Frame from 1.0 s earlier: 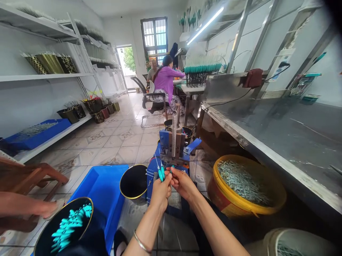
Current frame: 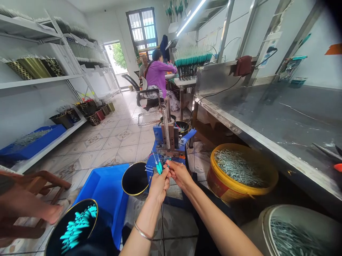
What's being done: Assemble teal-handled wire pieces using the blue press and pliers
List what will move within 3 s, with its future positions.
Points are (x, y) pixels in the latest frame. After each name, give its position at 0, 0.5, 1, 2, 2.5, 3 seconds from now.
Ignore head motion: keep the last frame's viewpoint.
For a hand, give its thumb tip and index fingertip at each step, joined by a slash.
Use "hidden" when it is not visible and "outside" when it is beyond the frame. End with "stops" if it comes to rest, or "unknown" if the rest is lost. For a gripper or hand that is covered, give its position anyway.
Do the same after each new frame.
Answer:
bunch of teal-handled wire pieces: (159, 168) (140, 207) (111, 222) (131, 225) (129, 226) (127, 226)
orange-handled pliers: (334, 158) (334, 158) (297, 156) outside outside outside
left hand: (170, 166)/(169, 172) (152, 205)/(154, 203) (119, 217)/(132, 210) (138, 226)/(138, 232) (139, 233)/(138, 239) (136, 245)/(138, 232)
right hand: (167, 161)/(166, 164) (198, 189)/(202, 176) (291, 167)/(296, 168) outside outside outside

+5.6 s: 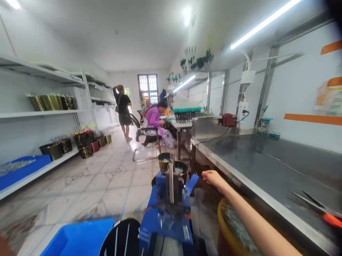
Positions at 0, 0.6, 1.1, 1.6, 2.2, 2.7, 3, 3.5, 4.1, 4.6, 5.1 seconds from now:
bunch of teal-handled wire pieces: hidden hidden outside outside (160, 240) (160, 242) outside outside outside outside outside
right hand: (201, 173)/(200, 178) (174, 169)/(174, 174) (200, 197)/(205, 210) (168, 224)/(169, 238) (171, 226)/(167, 227) (170, 223)/(168, 225) (168, 236)/(166, 238) outside outside outside (169, 220)/(167, 224)

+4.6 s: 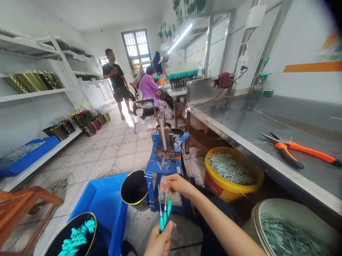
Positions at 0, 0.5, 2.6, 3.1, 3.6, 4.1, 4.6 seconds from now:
bunch of teal-handled wire pieces: (165, 217) (151, 204) hidden (115, 215) (125, 216) (129, 221) (126, 220)
orange-handled pliers: (286, 148) (286, 148) (286, 148) (242, 175) (197, 201) (172, 222) (176, 224)
left hand: (170, 219)/(174, 226) (159, 206)/(165, 221) unknown
right hand: (162, 180)/(161, 186) (164, 162)/(163, 165) (182, 175)/(183, 164) unknown

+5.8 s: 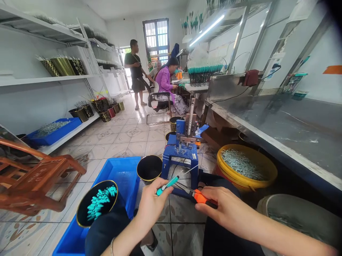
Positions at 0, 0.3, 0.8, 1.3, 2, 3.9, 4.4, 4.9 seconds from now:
bunch of teal-handled wire pieces: (167, 186) (164, 194) (165, 193) (163, 190) (162, 188) (172, 177) (178, 172) (176, 182)
orange-handled pliers: (198, 196) (200, 196) (201, 193) (200, 190) (199, 191) hidden (311, 147) (311, 147)
left hand: (172, 187)/(170, 191) (170, 193)/(172, 210) (170, 193)/(170, 208) (170, 193)/(168, 204) (169, 196)/(165, 199) (177, 185)/(178, 179) (183, 175)/(182, 180) (182, 180)/(181, 185)
right hand: (197, 203)/(204, 209) (203, 206)/(205, 204) (205, 202)/(207, 198) (202, 198)/(205, 196) (200, 198)/(206, 198) unknown

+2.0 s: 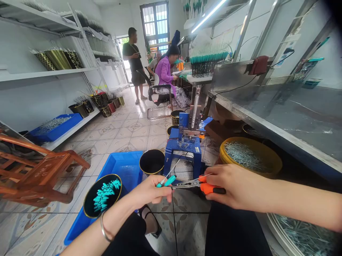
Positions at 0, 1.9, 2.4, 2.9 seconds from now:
bunch of teal-handled wire pieces: (167, 183) (176, 171) (182, 165) (180, 175)
orange-handled pliers: (203, 184) hidden (324, 138) (324, 138)
left hand: (174, 190)/(171, 194) (182, 179)/(183, 173) (187, 169)/(186, 174) (186, 174)/(184, 179)

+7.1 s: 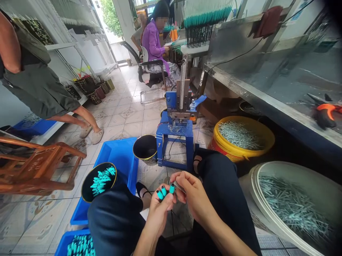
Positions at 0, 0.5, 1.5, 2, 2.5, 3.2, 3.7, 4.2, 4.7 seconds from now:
small gray tube pin: (178, 187) (176, 196) (177, 193) (176, 190) (190, 177) (183, 194) (180, 191) (180, 188) (181, 187)
left hand: (171, 192)/(171, 192) (167, 196)/(173, 206) (171, 197)/(169, 201) (170, 193)/(175, 194) (174, 196)/(178, 196) (171, 193)/(177, 187) (175, 194)/(177, 186) (176, 193)/(178, 188) (175, 193)/(176, 197)
right hand: (176, 175)/(179, 184) (172, 187)/(181, 196) (173, 182)/(179, 193) (174, 180)/(181, 191) (187, 172)/(189, 182) (178, 183)/(187, 192) (177, 181)/(185, 192) stops

